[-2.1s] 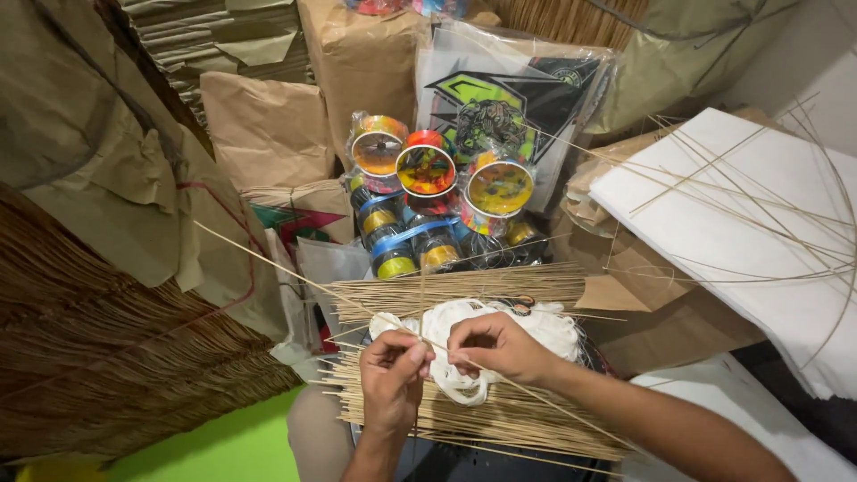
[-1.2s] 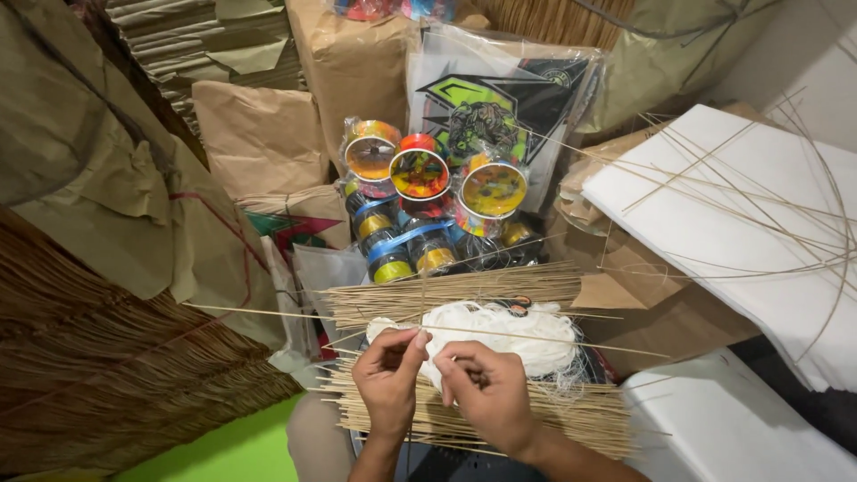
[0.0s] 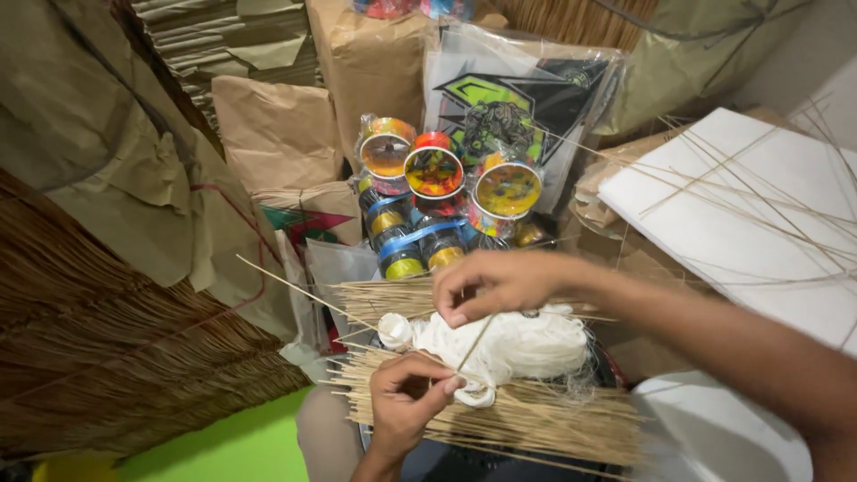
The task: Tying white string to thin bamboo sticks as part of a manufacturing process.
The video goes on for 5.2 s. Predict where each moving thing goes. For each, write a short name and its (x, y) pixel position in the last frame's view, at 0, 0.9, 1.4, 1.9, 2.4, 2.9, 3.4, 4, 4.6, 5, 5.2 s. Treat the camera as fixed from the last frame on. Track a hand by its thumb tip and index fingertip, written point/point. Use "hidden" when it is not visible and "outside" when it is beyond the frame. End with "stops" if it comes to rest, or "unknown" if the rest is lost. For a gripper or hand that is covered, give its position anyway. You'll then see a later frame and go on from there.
crossed thin bamboo sticks: (457, 371) (441, 327) (473, 373) (440, 353) (436, 313) (447, 329) (483, 360) (462, 351) (446, 327) stops
thin strand of white string: (450, 335) hidden hidden (446, 342) (440, 327) hidden hidden (466, 347) (458, 341) (464, 345) (458, 339)
left hand: (460, 380)/(454, 376) (441, 337)/(440, 331) (472, 380)/(469, 376) (441, 362)/(436, 358) (439, 324)/(435, 320) (449, 334)/(449, 335) (479, 368)/(479, 365) (463, 357)/(458, 352) (449, 340)/(447, 336) stops
right hand: (452, 323)/(456, 328) (457, 354)/(450, 342) (465, 338)/(479, 337) (453, 342)/(449, 343) (445, 331)/(439, 336) (447, 317)/(467, 317) (476, 345)/(482, 343) (472, 348)/(467, 352) (461, 344)/(460, 351) (469, 361)/(468, 347) (461, 350)/(463, 348)

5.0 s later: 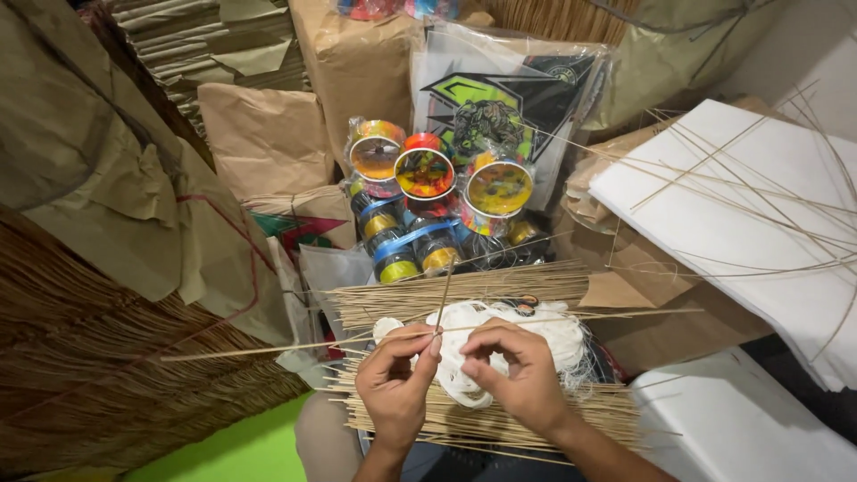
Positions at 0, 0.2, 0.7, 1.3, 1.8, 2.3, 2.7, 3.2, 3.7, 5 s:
crossed thin bamboo sticks: (437, 332) (439, 330) (438, 321) (456, 341) (500, 365) (485, 367) (479, 354) (460, 333) (449, 329) (444, 323)
thin strand of white string: (455, 348) (449, 343) (445, 338) hidden hidden (485, 362) (481, 350) hidden hidden (473, 343)
left hand: (440, 343)/(435, 339) (441, 342)/(438, 337) (439, 333)/(436, 328) (461, 348)/(457, 347) (498, 378)/(495, 371) (484, 375)/(478, 368) (478, 360)/(474, 359) (461, 345)/(456, 345) (450, 340)/(448, 339) (442, 335)/(442, 339)
right hand: (460, 365)/(459, 351) (453, 353)/(454, 351) (450, 346)/(447, 345) (457, 318)/(471, 323) (500, 351)/(518, 335) (488, 359)/(491, 364) (485, 355)/(478, 358) (483, 373)/(456, 361) (439, 387)/(426, 351) (514, 357)/(492, 357)

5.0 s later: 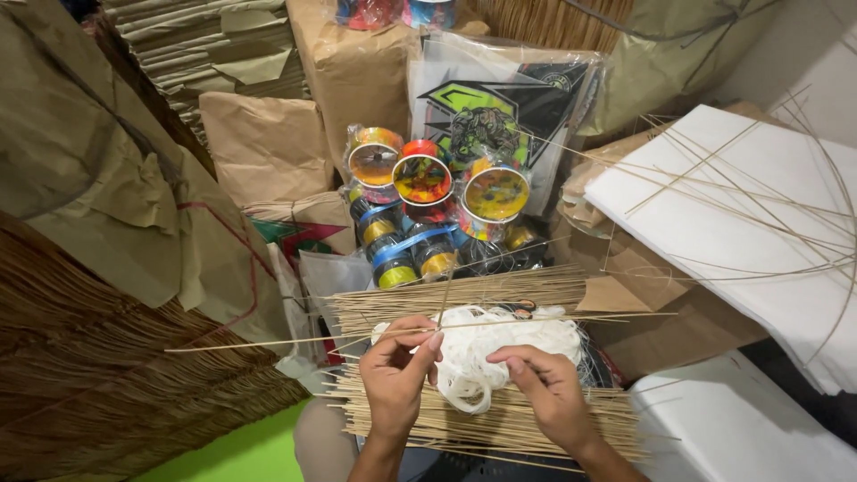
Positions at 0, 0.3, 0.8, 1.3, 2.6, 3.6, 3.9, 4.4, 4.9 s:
crossed thin bamboo sticks: (439, 328) (444, 328) (430, 320) (451, 344) (437, 363) (416, 322) (426, 330) (411, 323) (396, 317)
thin strand of white string: (469, 348) (487, 338) (467, 335) (472, 309) (497, 278) (427, 349) (442, 349) (438, 339) (436, 333)
left hand: (438, 340)/(437, 344) (440, 339)/(440, 342) (429, 334)/(431, 334) (449, 356)/(447, 358) (432, 367)/(431, 371) (411, 332)/(415, 329) (421, 339)/(423, 340) (407, 333)/(409, 331) (393, 330)/(395, 328)
right hand: (509, 361)/(488, 361) (523, 350)/(506, 346) (501, 350)/(487, 343) (487, 300)/(477, 307) (521, 243)/(511, 245) (446, 362)/(428, 362) (466, 373)/(454, 358) (467, 360)/(455, 347) (472, 354)/(460, 338)

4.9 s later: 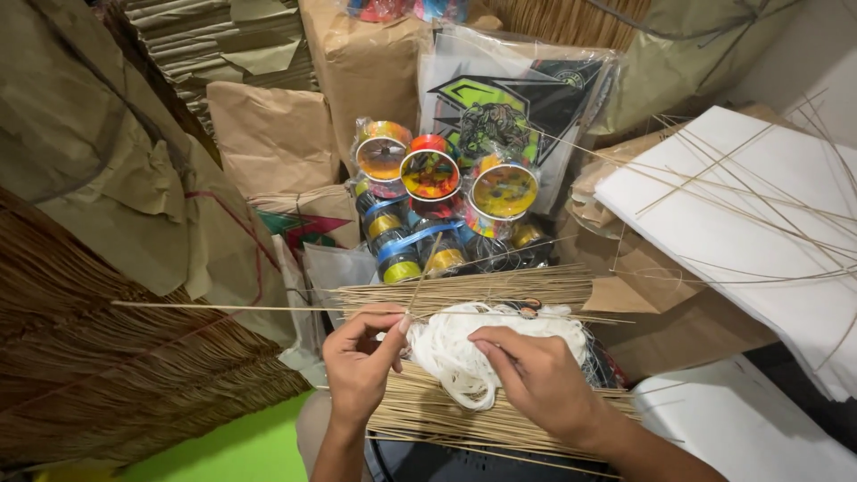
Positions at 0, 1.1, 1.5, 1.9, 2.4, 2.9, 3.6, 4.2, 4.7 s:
crossed thin bamboo sticks: (407, 312) (449, 356) (410, 348) (327, 337) (400, 336) (413, 334) (411, 327) (408, 321) (422, 340)
thin strand of white string: (447, 329) (477, 279) (481, 263) (494, 268) (464, 294) (423, 328) (422, 338) (417, 344) (427, 313)
left hand: (404, 325)/(406, 323) (445, 360)/(445, 363) (405, 357)/(405, 356) (321, 350)/(319, 348) (393, 345)/(390, 348) (409, 346)/(407, 345) (408, 338)/(408, 338) (406, 331)/(406, 330) (419, 349)/(419, 352)
right hand: (483, 352)/(472, 335) (490, 254)/(482, 252) (527, 242)/(517, 246) (566, 221)/(580, 225) (464, 322)/(442, 287) (431, 329)/(423, 326) (430, 344)/(424, 342) (429, 349)/(417, 354) (446, 295)/(443, 304)

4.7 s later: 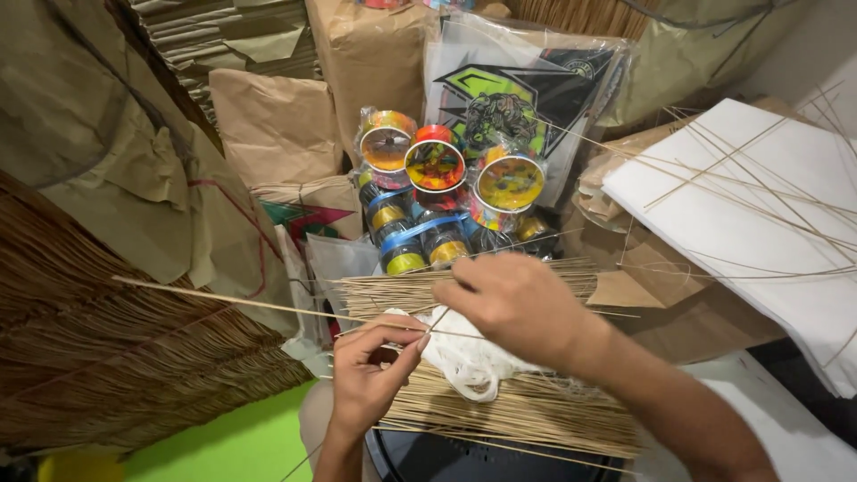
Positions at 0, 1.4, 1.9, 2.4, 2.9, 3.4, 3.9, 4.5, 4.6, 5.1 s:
crossed thin bamboo sticks: (428, 331) (362, 324) (420, 323) (425, 319) (421, 317) (433, 339) (431, 341) (397, 320) (394, 319) (383, 312)
thin strand of white string: (434, 304) hidden (428, 326) (434, 326) (432, 334) (451, 298) (473, 284) (485, 327) (485, 335) (515, 323)
left hand: (425, 340)/(425, 343) (358, 337)/(355, 335) (413, 333)/(413, 332) (420, 332)/(419, 329) (418, 328)/(418, 327) (430, 347)/(430, 348) (428, 349)/(427, 348) (394, 333)/(394, 330) (394, 332)/(392, 329) (382, 326)/(379, 322)
right hand: (453, 286)/(450, 295) (594, 258)/(568, 204) (427, 337)/(416, 312) (436, 329)/(433, 326) (447, 349)/(438, 341) (474, 275)/(475, 284) (488, 274)/(485, 282) (515, 321)/(508, 332) (520, 333)/(513, 345) (560, 316)/(552, 332)

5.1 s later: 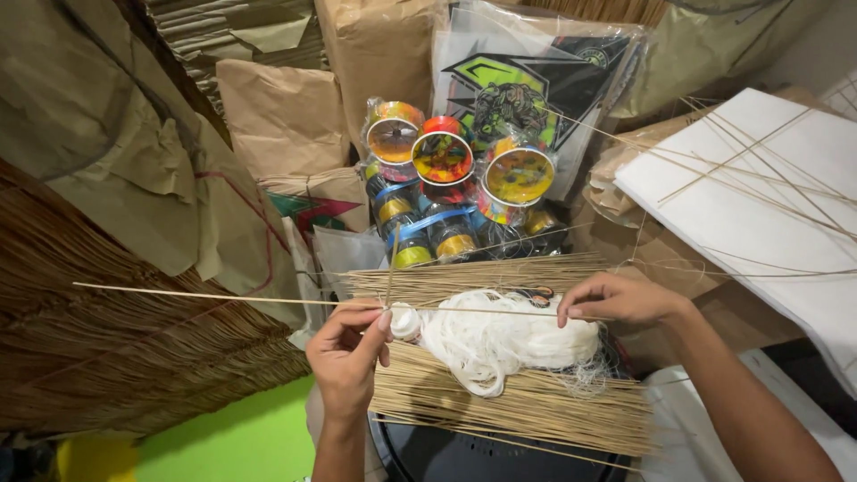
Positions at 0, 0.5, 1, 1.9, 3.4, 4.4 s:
crossed thin bamboo sticks: (388, 307) (387, 305) (407, 316) (418, 313) (420, 313) (437, 325)
thin strand of white string: (522, 319) (493, 327) (463, 336) (435, 331) (436, 320) (436, 287)
left hand: (387, 320)/(384, 317) (385, 318)/(385, 317) (406, 331)/(405, 327) (415, 328)/(414, 325) (419, 324)/(417, 324) (434, 333)/(433, 337)
right hand: (569, 312)/(559, 328) (563, 347)/(552, 303) (479, 349)/(485, 348) (454, 339)/(443, 341) (444, 329)/(445, 315) (441, 279)/(459, 278)

